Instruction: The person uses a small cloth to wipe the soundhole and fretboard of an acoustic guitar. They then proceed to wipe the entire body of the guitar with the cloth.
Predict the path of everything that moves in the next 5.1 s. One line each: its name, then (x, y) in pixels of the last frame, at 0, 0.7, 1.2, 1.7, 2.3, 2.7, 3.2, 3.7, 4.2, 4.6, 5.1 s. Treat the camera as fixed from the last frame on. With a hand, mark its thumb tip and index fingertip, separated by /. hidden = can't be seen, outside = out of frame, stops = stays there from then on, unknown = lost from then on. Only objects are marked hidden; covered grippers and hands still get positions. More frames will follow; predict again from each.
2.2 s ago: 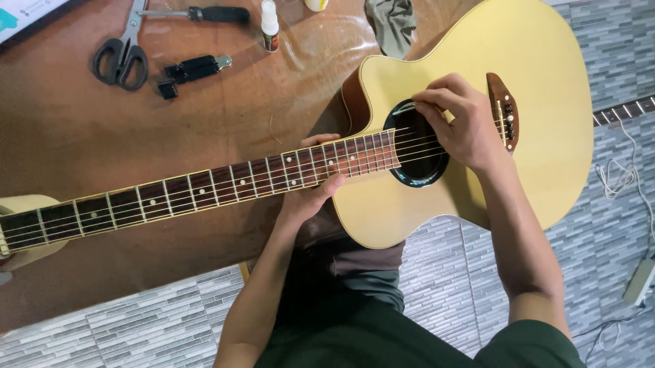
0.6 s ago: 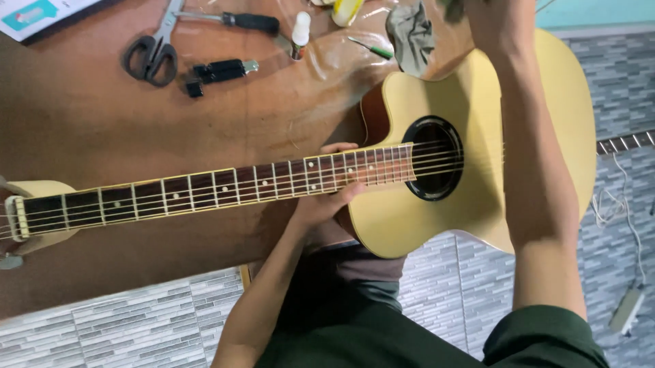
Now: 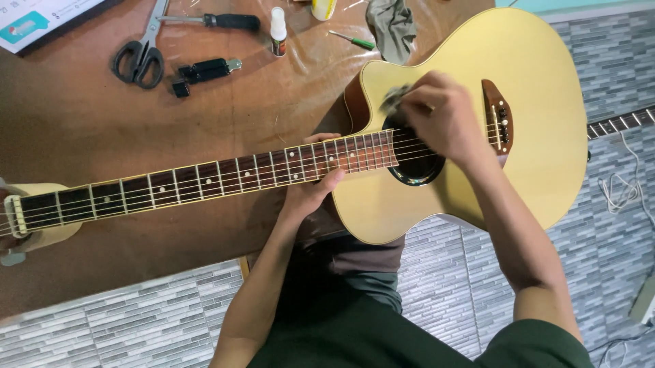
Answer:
small gray-green cloth: (395, 100) (413, 93) (376, 120) (389, 103) (384, 110) (425, 92) (415, 92) (373, 109) (385, 99) (407, 70) (391, 66)
left hand: (343, 170)/(335, 138) (343, 171)/(335, 138) (346, 173)/(331, 138) (344, 172)/(335, 141) (345, 172)/(333, 138) (344, 170)/(335, 140) (343, 169)/(336, 146) (345, 169)/(333, 140) (345, 167)/(331, 136) (344, 166)/(334, 141) (342, 164)/(320, 167)
right hand: (396, 108)/(397, 105) (430, 87)/(418, 81) (392, 116)/(386, 113) (397, 103)/(388, 105) (398, 111)/(394, 100) (435, 82)/(426, 79) (412, 93)/(408, 89) (387, 108)/(380, 106) (396, 97)/(387, 98) (412, 77)/(403, 74) (401, 67)/(394, 64)

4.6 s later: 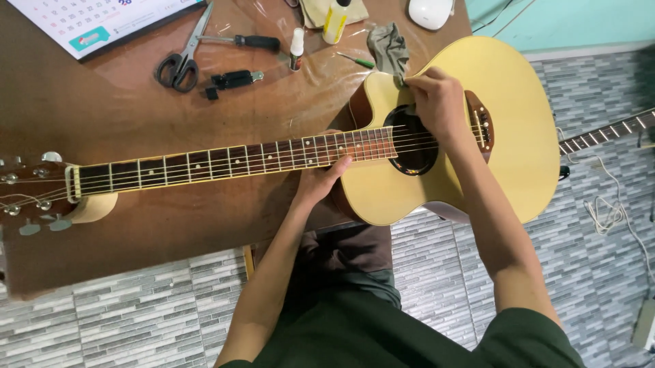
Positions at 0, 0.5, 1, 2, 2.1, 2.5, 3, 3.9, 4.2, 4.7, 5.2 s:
small gray-green cloth: (402, 83) (389, 80) (373, 88) (382, 112) (380, 115) (395, 91) (391, 104) (394, 96) stops
left hand: (350, 161)/(340, 141) (347, 162)/(327, 166) (347, 160)/(339, 157) (346, 159)/(336, 146) (346, 159)/(334, 141) (345, 157)/(327, 132) (344, 158)/(322, 167) (345, 160)/(331, 165) (344, 159)/(318, 175) (344, 160)/(327, 170) (344, 158)/(338, 152)
right hand: (407, 89)/(398, 86) (397, 81)/(391, 78) (383, 92)/(372, 91) (396, 109)/(385, 109) (391, 106)/(382, 106) (405, 94)/(398, 92) (401, 105)/(395, 104) (400, 97)/(395, 99) (413, 91)/(403, 89) stops

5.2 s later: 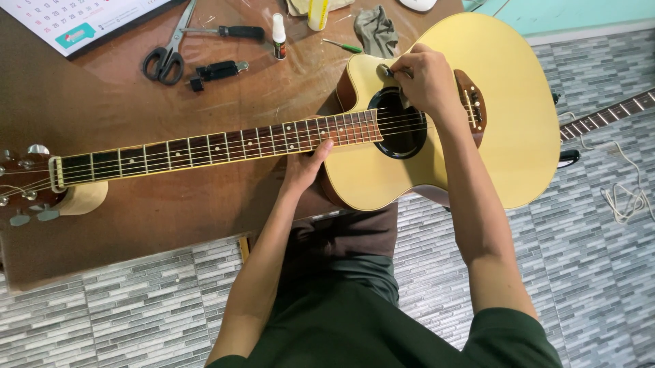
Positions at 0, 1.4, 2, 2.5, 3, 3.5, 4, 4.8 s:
small gray-green cloth: (385, 73) (386, 73) (384, 72) (359, 104) (355, 108) (372, 85) (354, 99) (379, 78)
right hand: (400, 72)/(391, 69) (400, 72)/(392, 69) (400, 72)/(390, 71) (378, 94)/(369, 92) (375, 103)/(361, 107) (377, 87)/(370, 83) (364, 97)/(361, 93) (389, 82)/(384, 79)

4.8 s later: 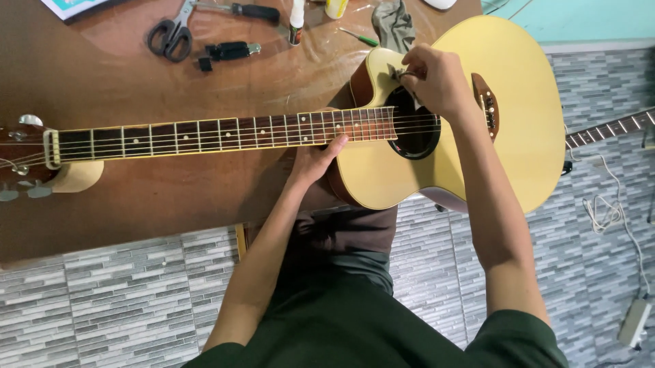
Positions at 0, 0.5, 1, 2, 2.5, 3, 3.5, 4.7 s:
small gray-green cloth: (396, 75) (359, 95) (385, 102) (373, 94) (369, 80) (367, 103) (360, 75) (399, 61)
left hand: (345, 137)/(339, 130) (344, 138)/(337, 128) (348, 140)/(333, 118) (344, 141)/(334, 129) (342, 139)/(336, 142) (343, 139)/(338, 136) (344, 138)/(337, 128) (344, 138)/(337, 129)
right hand: (406, 80)/(402, 76) (371, 93)/(368, 91) (397, 104)/(386, 99) (390, 88)/(372, 85) (386, 84)/(373, 85) (378, 98)/(372, 96) (379, 67)/(368, 69) (405, 65)/(400, 66)

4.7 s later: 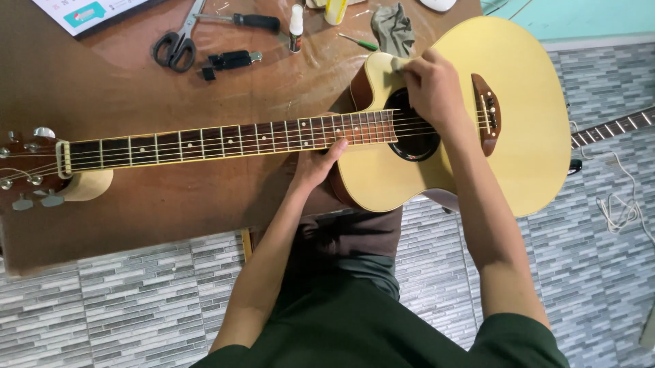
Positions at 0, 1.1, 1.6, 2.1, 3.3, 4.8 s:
small gray-green cloth: (398, 64) (374, 48) (361, 92) (387, 60) (419, 64) (393, 39)
right hand: (403, 68)/(399, 69) (390, 56)/(381, 59) (384, 83)/(377, 84) (398, 68)/(389, 69) (433, 69)/(427, 69) (403, 42)/(399, 45)

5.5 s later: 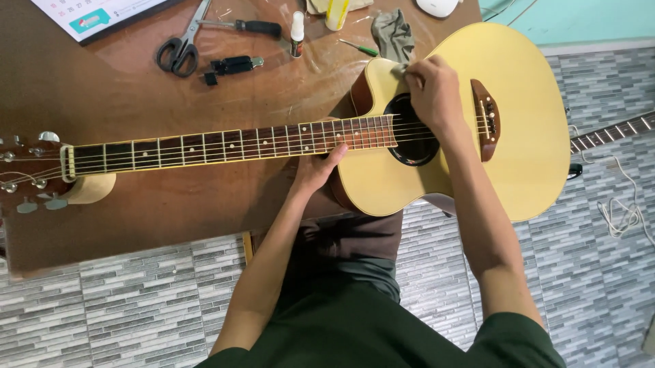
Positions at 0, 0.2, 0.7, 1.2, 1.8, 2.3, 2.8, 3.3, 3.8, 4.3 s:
yellow acoustic guitar: (394, 130) (393, 129) (393, 131) (393, 129) (393, 128) (393, 129) (394, 128) (390, 132) (381, 122) (380, 125)
small gray-green cloth: (399, 71) (376, 85) (383, 62) (371, 73) (391, 62) (383, 80) (362, 83) (374, 88) (382, 144) (429, 150)
left hand: (345, 147)/(338, 134) (344, 144)/(337, 132) (346, 145)/(342, 144) (347, 146)/(338, 152) (345, 146)/(332, 154) (345, 146)/(341, 136) (345, 152)/(337, 141) (345, 150)/(326, 130) (305, 133)/(302, 135) (339, 136)/(303, 117)
right hand: (410, 72)/(408, 72) (390, 90)/(379, 89) (392, 67)/(379, 65) (383, 73)/(375, 70) (396, 67)/(390, 66) (393, 78)/(387, 77) (381, 86)/(369, 84) (392, 87)/(378, 81) (372, 160)/(374, 150) (433, 175)/(431, 164)

